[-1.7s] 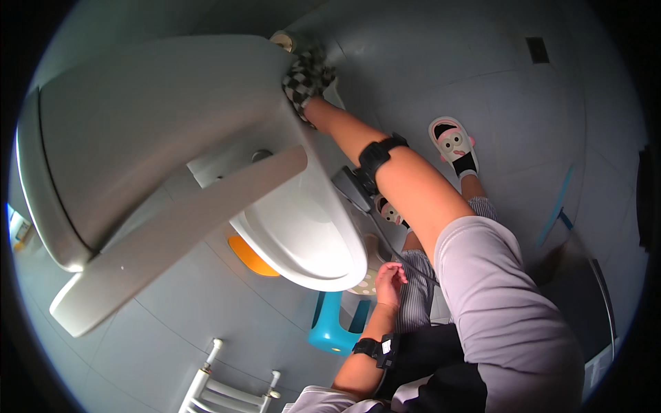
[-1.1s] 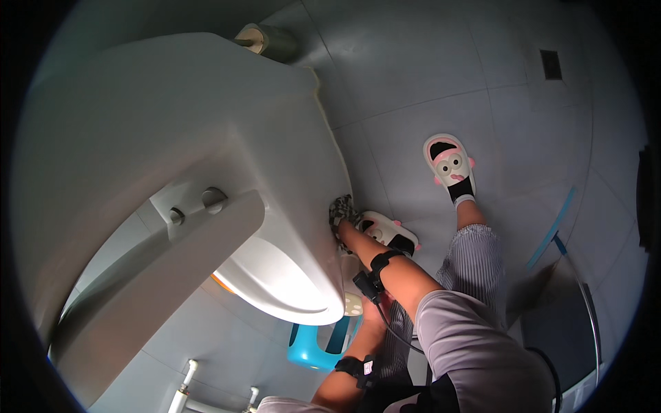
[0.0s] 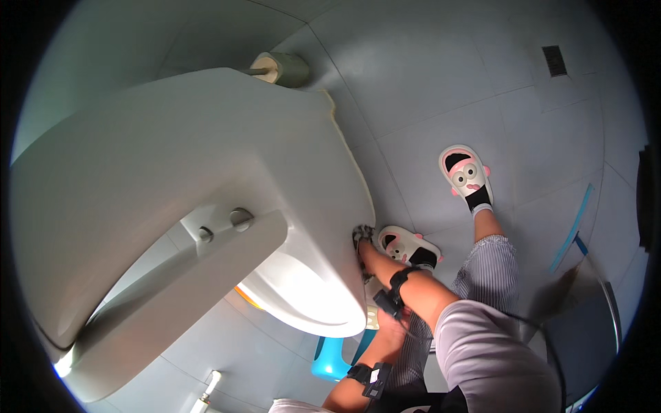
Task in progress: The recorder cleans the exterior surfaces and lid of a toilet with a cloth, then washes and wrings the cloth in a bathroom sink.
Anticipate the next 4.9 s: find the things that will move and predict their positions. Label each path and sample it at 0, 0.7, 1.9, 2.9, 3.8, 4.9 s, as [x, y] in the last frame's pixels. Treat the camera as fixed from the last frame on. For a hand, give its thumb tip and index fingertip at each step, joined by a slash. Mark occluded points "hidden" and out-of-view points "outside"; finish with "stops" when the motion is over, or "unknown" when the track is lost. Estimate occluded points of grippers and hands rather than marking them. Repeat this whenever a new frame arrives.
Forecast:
checkered cloth: [362, 236] [376, 240] [360, 157] [388, 278] [392, 325] [306, 255]
left hand: [386, 292]/[396, 287] [393, 296]/[397, 294] [400, 308]/[400, 306] [391, 328]/[393, 311] [396, 328]/[379, 324] [302, 253]/[289, 260]
right hand: [360, 231]/[359, 234] [372, 236]/[360, 243] [354, 183]/[354, 180] [373, 272]/[371, 281] [336, 354]/[331, 354] [318, 355]/[324, 341]

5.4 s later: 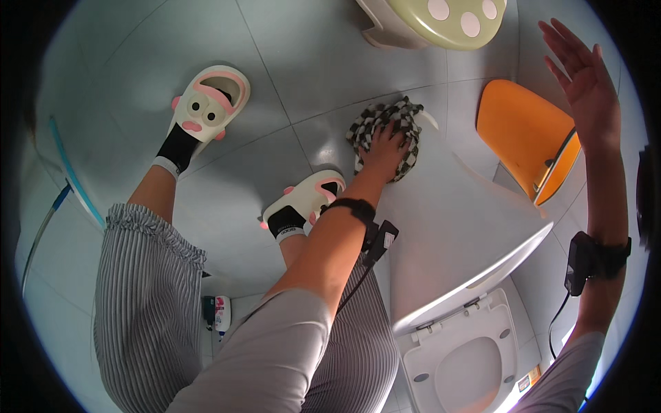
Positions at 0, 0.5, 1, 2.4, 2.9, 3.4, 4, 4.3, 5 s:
checkered cloth: [384, 134] [404, 224] [371, 180] [336, 295] [371, 209] [366, 102] [321, 88] [383, 55] [353, 226]
left hand: [390, 160]/[408, 134] [418, 222]/[421, 218] [377, 166]/[394, 179] [310, 322]/[322, 307] [321, 36]/[309, 42] [412, 38]/[368, 39] [363, 78]/[330, 96] [442, 48]/[423, 58] outside/[365, 25]

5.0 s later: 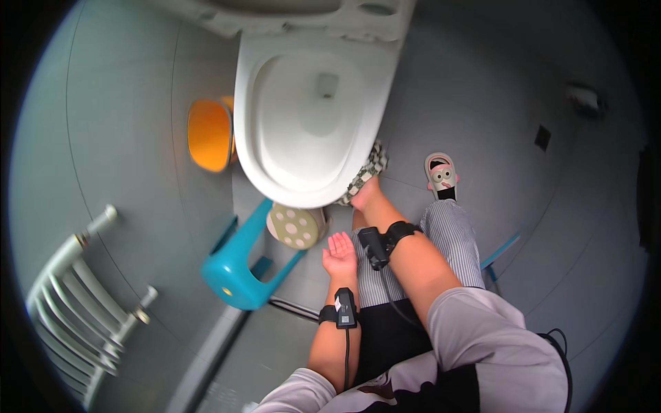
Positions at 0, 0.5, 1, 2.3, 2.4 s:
checkered cloth: [369, 169] [306, 215] [267, 222] [272, 251] [273, 247]
orange waste bin: [212, 134] [212, 134] [212, 134] [258, 94] [264, 75]
left hand: [320, 251]/[328, 238] [294, 274]/[298, 263] [270, 235]/[279, 219] [265, 267]/[267, 249] [266, 265]/[268, 246]
right hand: [361, 151]/[339, 151] [315, 192]/[292, 190] [267, 248]/[263, 239] [273, 65]/[281, 66] [280, 51]/[289, 52]

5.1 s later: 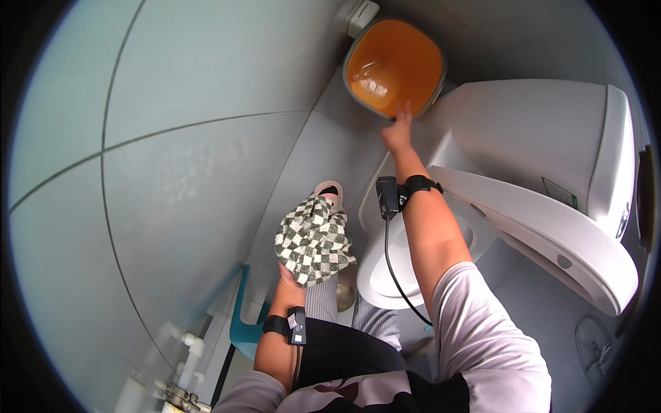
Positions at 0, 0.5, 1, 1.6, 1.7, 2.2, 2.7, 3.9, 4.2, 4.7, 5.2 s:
checkered cloth: [313, 240] [354, 185] [414, 135] [390, 129] [391, 129] [379, 136] [359, 191] [388, 168] [405, 148] [374, 204] [381, 190]
orange waste bin: [395, 70] [373, 120] stops
left hand: [290, 243]/[306, 236] [333, 203]/[351, 204] [411, 145]/[414, 142] [388, 154]/[395, 157] [392, 143]/[398, 147] [384, 133]/[387, 137] [381, 185]/[387, 183] [386, 170]/[385, 175] [413, 152]/[417, 164] [379, 202]/[386, 211] [392, 196]/[397, 202]
right hand: [388, 127]/[396, 108] [332, 203]/[327, 172] [354, 161]/[360, 141] [365, 167]/[371, 153] [368, 170]/[371, 157] [372, 191]/[370, 186] [371, 186]/[369, 180] [384, 316]/[376, 310] [386, 321]/[385, 318] [458, 328]/[459, 326] [460, 315]/[461, 315]

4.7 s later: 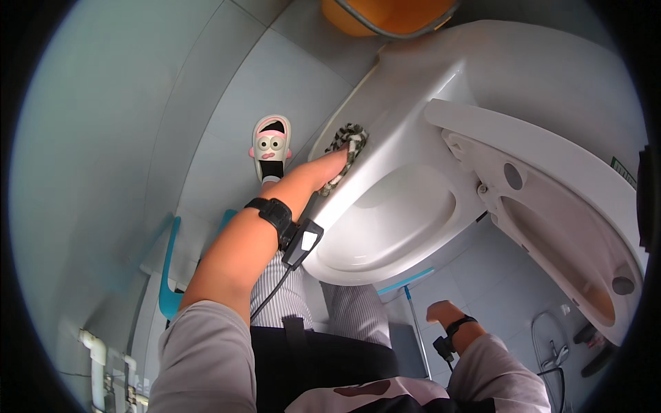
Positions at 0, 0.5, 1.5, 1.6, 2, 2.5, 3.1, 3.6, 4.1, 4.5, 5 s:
checkered cloth: [349, 148] [366, 127] [341, 114] [332, 129] [324, 182] [349, 138] [290, 199] [290, 213] [305, 169] [307, 164] [291, 227]
left hand: [358, 146]/[362, 161] [382, 137]/[385, 149] [351, 112]/[347, 112] [339, 132]/[332, 135] [321, 176]/[319, 191] [360, 158]/[358, 175] [308, 194]/[316, 200] [292, 198]/[311, 204] [305, 177]/[317, 180] [298, 167]/[307, 170] [306, 246]/[300, 222]
right hand: [425, 317]/[426, 314] [428, 302]/[428, 302] [411, 322]/[410, 323] [412, 322]/[411, 322] [403, 321]/[402, 321] [390, 306]/[390, 302] [401, 292]/[401, 291] [443, 276]/[443, 276] [421, 291]/[421, 291] [448, 283]/[445, 285] [420, 245]/[418, 248]

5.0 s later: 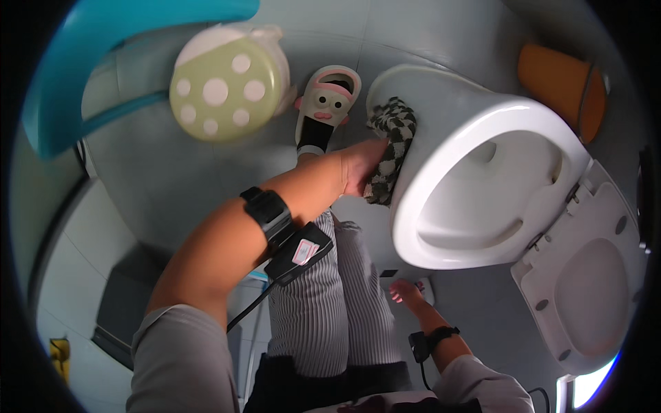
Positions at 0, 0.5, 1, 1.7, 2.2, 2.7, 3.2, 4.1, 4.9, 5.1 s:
checkered cloth: [390, 147] [382, 117] [407, 239] [492, 26] [86, 191] [231, 149] [572, 168] [537, 352] [400, 331] [412, 286]
white toilet lid and seat: [584, 279] [584, 279] [584, 279] [584, 279] [584, 279] [584, 279] [584, 279] [606, 258] [489, 140] [478, 143]
left hand: [387, 187]/[407, 152] [395, 131]/[389, 115] [416, 206]/[436, 210] unknown
right hand: [395, 286]/[390, 288] [421, 280]/[416, 283] [430, 289]/[423, 289] [463, 307]/[460, 301] [435, 321]/[432, 319] [456, 362]/[454, 359] [573, 296]/[571, 294] unknown

